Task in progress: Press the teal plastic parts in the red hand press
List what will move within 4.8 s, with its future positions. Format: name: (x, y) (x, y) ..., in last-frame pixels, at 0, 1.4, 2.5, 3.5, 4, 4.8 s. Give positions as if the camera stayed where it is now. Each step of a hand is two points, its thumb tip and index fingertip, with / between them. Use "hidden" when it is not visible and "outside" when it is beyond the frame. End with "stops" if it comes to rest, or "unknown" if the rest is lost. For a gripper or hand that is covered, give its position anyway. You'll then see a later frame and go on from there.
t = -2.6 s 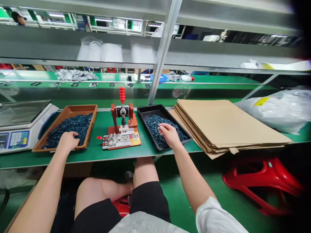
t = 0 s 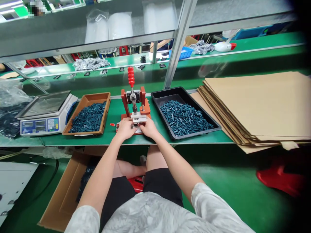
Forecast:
red ribbed press lever: (131, 76) (137, 100) (133, 77) stops
left hand: (136, 128)/(137, 124) (144, 101)/(142, 94) (119, 120)/(125, 121) (84, 172)/(84, 168) (96, 129)/(94, 129) (93, 130)/(93, 126)
right hand: (140, 124)/(136, 121) (143, 125)/(139, 123) (140, 125)/(138, 126) (173, 125)/(173, 123) (172, 125)/(173, 125) (142, 129)/(143, 127)

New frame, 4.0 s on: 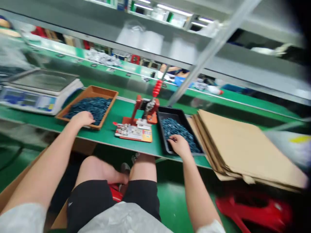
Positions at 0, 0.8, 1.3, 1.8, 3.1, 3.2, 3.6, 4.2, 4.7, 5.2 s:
slim teal plastic part: hidden (144, 135) (151, 132) (151, 133) (151, 132) (150, 132) hidden hidden hidden hidden
small teal plastic part: hidden hidden (89, 112) (122, 120) hidden hidden hidden hidden hidden hidden
left hand: (95, 122)/(93, 121) (92, 122)/(93, 118) (91, 114)/(90, 113) (126, 121)/(124, 116) (137, 128)/(138, 126) (138, 128)/(137, 127) (137, 134)/(137, 129) (136, 132)/(138, 128) (138, 120)/(136, 116) (168, 86)/(165, 74)
right hand: (170, 140)/(170, 140) (146, 136)/(146, 134) (151, 133)/(149, 132) (151, 134)/(148, 133) (150, 134)/(149, 131) (150, 134)/(148, 131) (143, 129)/(141, 128) stops

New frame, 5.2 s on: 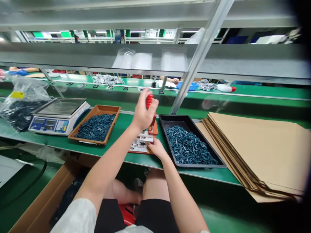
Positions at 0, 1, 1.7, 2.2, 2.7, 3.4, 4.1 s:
left hand: (154, 101)/(152, 90) (132, 139)/(134, 137) (118, 144)/(116, 140) (118, 181)/(124, 180) (87, 158)/(89, 153) (106, 136)/(106, 136) (101, 129)/(102, 128)
right hand: (145, 143)/(143, 141) (144, 144)/(143, 142) (145, 142)/(143, 140) (130, 185)/(124, 179) (173, 148)/(173, 149) (177, 148)/(183, 153) (157, 151)/(157, 151)

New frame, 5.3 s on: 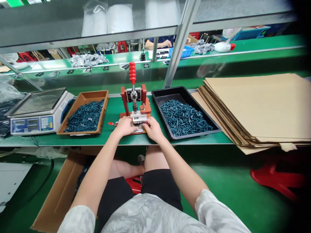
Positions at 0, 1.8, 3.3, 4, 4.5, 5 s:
red ribbed press lever: (133, 72) (139, 106) (133, 74) stops
left hand: (136, 127)/(135, 124) (149, 102)/(150, 98) (115, 126)/(112, 121) (82, 172)/(81, 167) (95, 129)/(92, 132) (80, 121)/(81, 122)
right hand: (143, 124)/(142, 125) (142, 124)/(138, 122) (145, 125)/(142, 126) (170, 122)/(170, 121) (173, 125)/(171, 126) (177, 121)/(175, 120)

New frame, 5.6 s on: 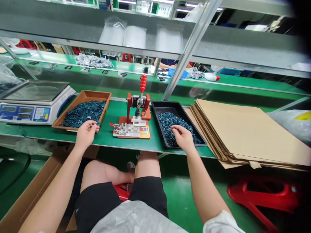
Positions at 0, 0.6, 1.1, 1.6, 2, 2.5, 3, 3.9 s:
red ribbed press lever: (143, 83) (143, 83) (143, 83) (143, 83) (143, 83) (143, 83) (143, 83) (142, 99)
slim teal plastic part: (171, 128) (147, 133) (147, 132) hidden hidden hidden hidden hidden
left hand: (97, 124)/(96, 123) (132, 126)/(132, 127) (133, 128)/(133, 126) (133, 131)/(134, 128) (134, 131)/(134, 129) (113, 109)/(110, 105) (125, 111)/(128, 110) (157, 94)/(155, 86)
right hand: (173, 129)/(170, 128) (147, 135)/(145, 132) (147, 132)/(146, 131) (137, 129)/(135, 126) (138, 128)/(135, 124) (138, 128)/(135, 125) (139, 127)/(138, 127) (140, 129)/(136, 126)

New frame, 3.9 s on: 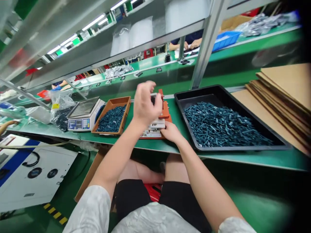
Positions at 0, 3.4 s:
red ribbed press lever: (151, 97) (160, 82)
left hand: (162, 89)/(158, 80) (110, 123)/(112, 121)
right hand: (162, 128)/(157, 125) (169, 135)/(169, 135)

